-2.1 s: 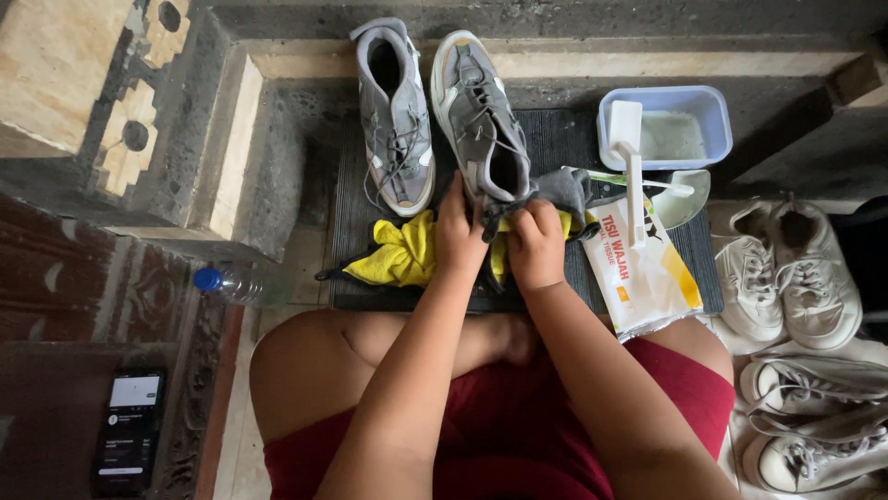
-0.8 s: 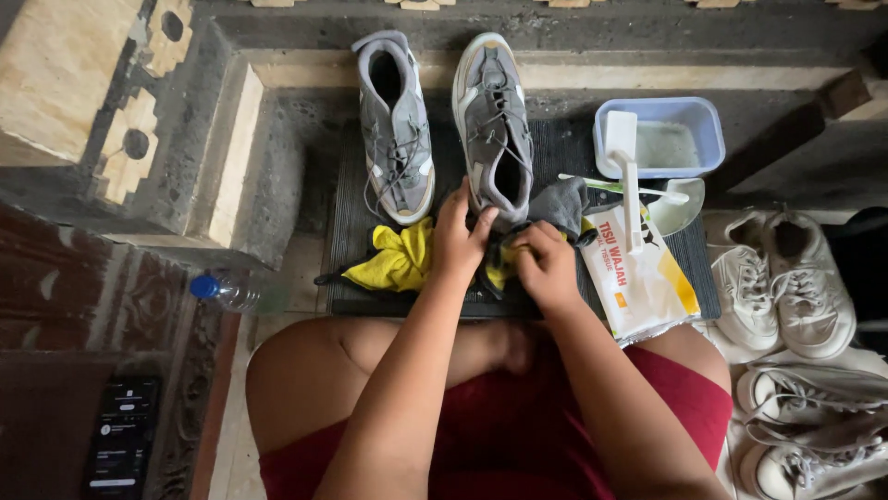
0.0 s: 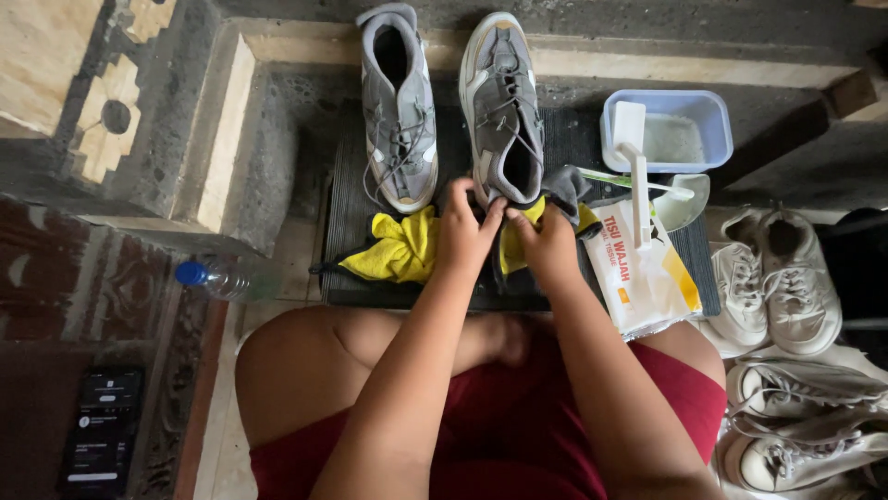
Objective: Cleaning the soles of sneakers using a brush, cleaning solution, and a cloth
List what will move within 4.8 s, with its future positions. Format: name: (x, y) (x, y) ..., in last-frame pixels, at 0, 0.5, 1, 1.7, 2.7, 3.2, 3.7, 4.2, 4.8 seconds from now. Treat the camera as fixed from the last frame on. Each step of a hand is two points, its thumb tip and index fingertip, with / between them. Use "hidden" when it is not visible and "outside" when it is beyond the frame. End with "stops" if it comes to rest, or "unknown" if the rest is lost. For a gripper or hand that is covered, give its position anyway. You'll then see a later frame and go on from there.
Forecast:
left hand: (505, 205)/(472, 179) (504, 197)/(485, 201) (507, 198)/(488, 199) (507, 200)/(488, 203) (501, 219)/(491, 201) (477, 204)/(474, 204) (473, 207)/(473, 202) (474, 208)/(473, 194) (486, 211)/(478, 198)
right hand: (511, 212)/(529, 221) (516, 227)/(527, 223) (539, 214)/(528, 229) (542, 238)/(531, 230) (531, 217)/(545, 197) (517, 222)/(519, 230) (524, 224)/(525, 234) (540, 223)/(532, 230) (516, 222)/(525, 218)

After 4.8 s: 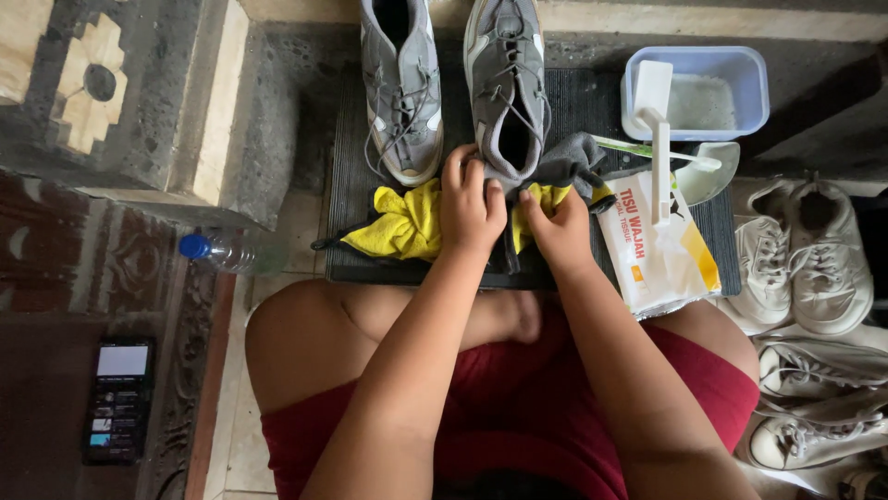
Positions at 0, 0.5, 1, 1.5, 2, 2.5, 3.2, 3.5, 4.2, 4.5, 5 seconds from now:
gray and yellow cloth: (558, 183) (561, 182) (560, 183) (558, 183) (559, 184) (567, 194) (549, 167) (574, 179) (561, 177) (581, 171) (573, 186)
left hand: (492, 183)/(484, 169) (487, 189)/(485, 169) (485, 192)/(484, 170) (485, 189)/(483, 169) (488, 190)/(484, 170) (502, 179)/(481, 162) (484, 170)/(482, 162) (484, 175)/(483, 159) (512, 180)/(480, 153) (541, 195)/(502, 145) (512, 188)/(496, 154)
right hand: (525, 194)/(534, 190) (536, 191)/(535, 192) (540, 197)/(538, 188) (540, 196)/(539, 190) (537, 194)/(537, 193) (564, 193)/(566, 183) (512, 181)/(524, 172) (560, 179)/(574, 161) (552, 188)/(542, 198) (564, 172)/(569, 163) (569, 183)/(580, 168)

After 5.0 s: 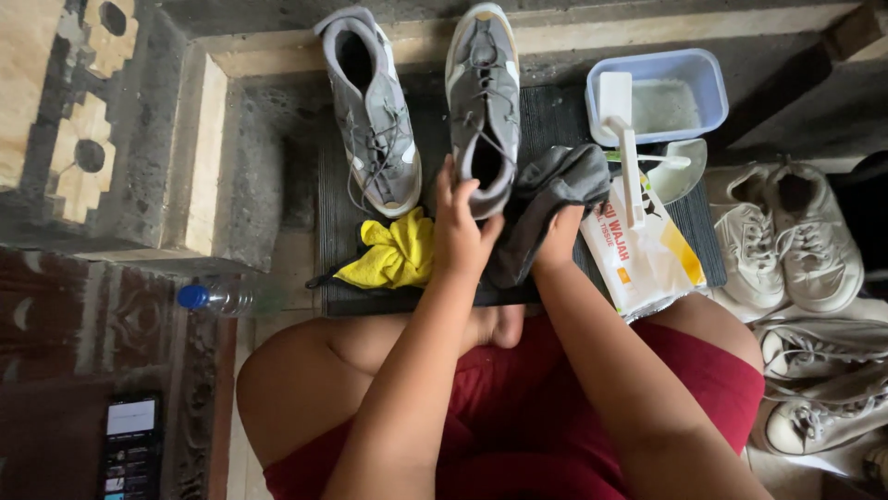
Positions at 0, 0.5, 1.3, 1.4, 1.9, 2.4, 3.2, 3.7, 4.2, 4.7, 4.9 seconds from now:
gray and white sneaker: (483, 108) (473, 117) (475, 112) (476, 112) (480, 116) (480, 114) (476, 110) (476, 106) (473, 108) (457, 111) (458, 111)
gray and yellow cloth: (555, 197) (536, 188) (532, 190) (532, 190) (540, 199) (538, 198) (546, 186) (545, 167) (521, 187) (525, 113) (527, 116)
left hand: (494, 207)/(472, 179) (441, 201)/(426, 188) (451, 201)/(438, 187) (450, 200)/(438, 188) (453, 201)/(440, 189) (457, 199)/(442, 186) (490, 194)/(442, 185) (487, 190)/(440, 184) (476, 191)/(437, 184) (466, 190)/(442, 183) (464, 193)/(439, 183)
right hand: (550, 195)/(559, 180) (494, 217)/(513, 190) (477, 218)/(521, 183) (478, 217)/(521, 186) (484, 225)/(525, 202) (481, 224)/(521, 201) (506, 168)/(513, 178) (488, 115)/(496, 137) (469, 228)/(464, 185) (469, 84)/(495, 41) (469, 97)/(500, 58)

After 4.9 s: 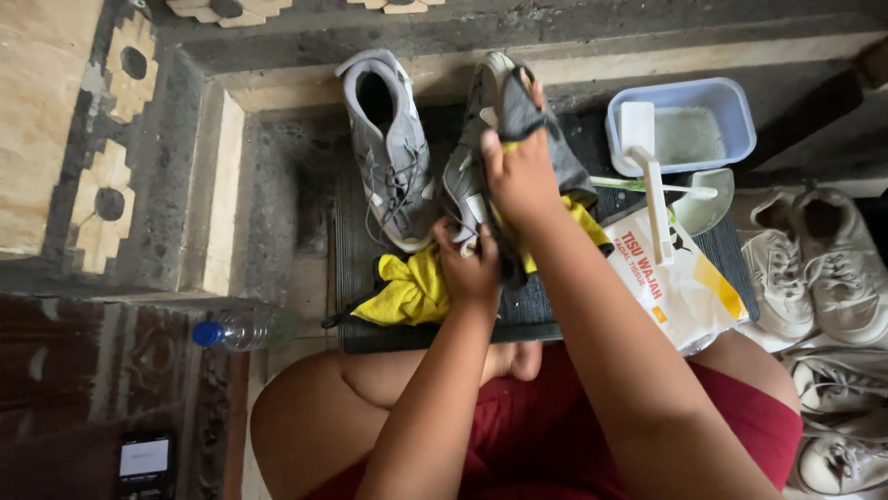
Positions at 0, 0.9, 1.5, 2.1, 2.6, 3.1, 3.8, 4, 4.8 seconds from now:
gray and white sneaker: (475, 146) (493, 145) (493, 151) (493, 150) (493, 151) (492, 151) (502, 157) (502, 152) (504, 148)
gray and yellow cloth: (547, 153) (544, 251) (549, 263) (552, 251) (549, 255) (550, 253) (559, 245) (562, 239) (565, 233)
left hand: (481, 229)/(455, 217) (485, 227)/(455, 218) (484, 227)/(453, 218) (478, 226)/(453, 217) (478, 226)/(454, 217) (476, 227)/(453, 218) (488, 230)/(443, 215) (504, 231)/(475, 222) (554, 241)/(540, 242)
right hand: (487, 135)/(518, 94) (483, 306)/(495, 281) (549, 283)/(551, 308) (598, 226)/(539, 205) (593, 227)/(544, 213) (572, 227)/(553, 232) (541, 228)/(545, 221) (528, 240)/(531, 230) (521, 248)/(522, 236)

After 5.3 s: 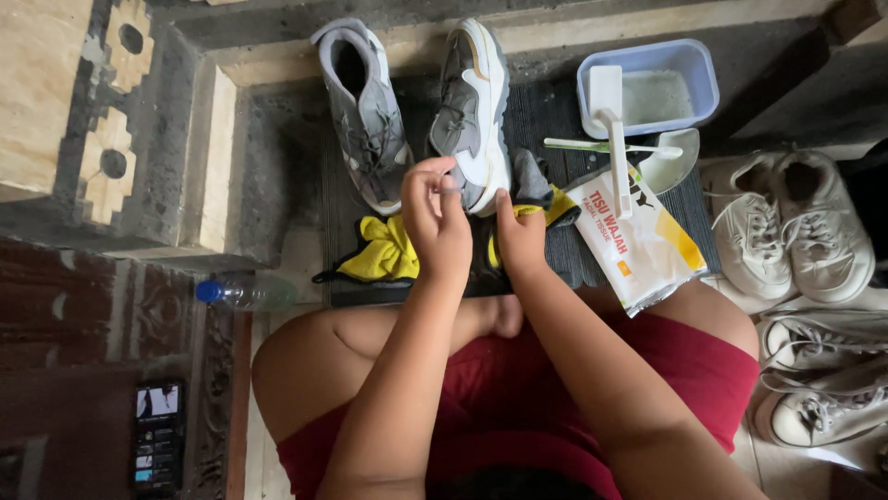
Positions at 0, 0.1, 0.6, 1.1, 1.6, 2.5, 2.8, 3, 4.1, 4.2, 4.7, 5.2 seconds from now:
gray and white sneaker: (470, 115) (471, 118) (470, 115) (471, 115) (490, 123) (479, 109) (484, 114) (485, 113) (475, 102) stops
gray and yellow cloth: (534, 197) (534, 200) (533, 198) (534, 198) (538, 206) (536, 199) (538, 204) (537, 203) (516, 197) (517, 195) stops
left hand: (447, 176)/(448, 190) (452, 183)/(454, 190) (407, 188)/(417, 179) (442, 190)/(436, 171) (455, 182)/(447, 162) (450, 181)/(438, 165) (456, 190)/(422, 157) (474, 213)/(457, 162) (479, 189)/(463, 162) (479, 189)/(462, 161) (477, 188)/(464, 158) (474, 182)/(464, 157)
right hand: (499, 198)/(502, 193) (498, 192)/(504, 184) (502, 202)/(508, 195) (502, 199)/(505, 192) (507, 210)/(507, 204) (489, 198)/(511, 179) (492, 200)/(520, 176) (496, 196)/(526, 168) (469, 238)/(470, 190) (467, 236)/(469, 188) (474, 225)/(472, 182) (477, 219)/(476, 181)

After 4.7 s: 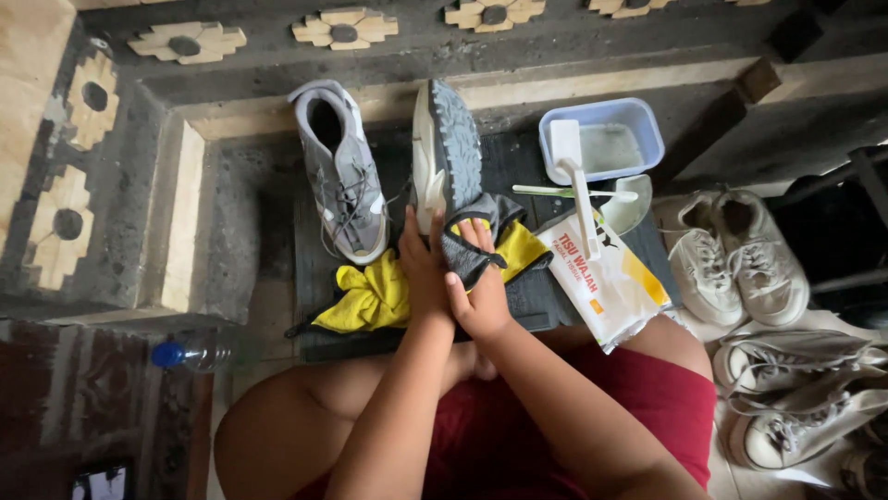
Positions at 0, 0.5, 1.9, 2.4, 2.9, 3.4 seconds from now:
gray and yellow cloth: (491, 240) (489, 240) (491, 213) (508, 200) (486, 160) (478, 170)
left hand: (451, 239)/(439, 213) (448, 234)/(438, 212) (450, 244)/(404, 213) stops
right hand: (451, 276)/(447, 235) (453, 271)/(450, 233) (463, 200)/(489, 162) (504, 185)/(511, 173) (455, 132)/(447, 118) (447, 175)/(443, 147)

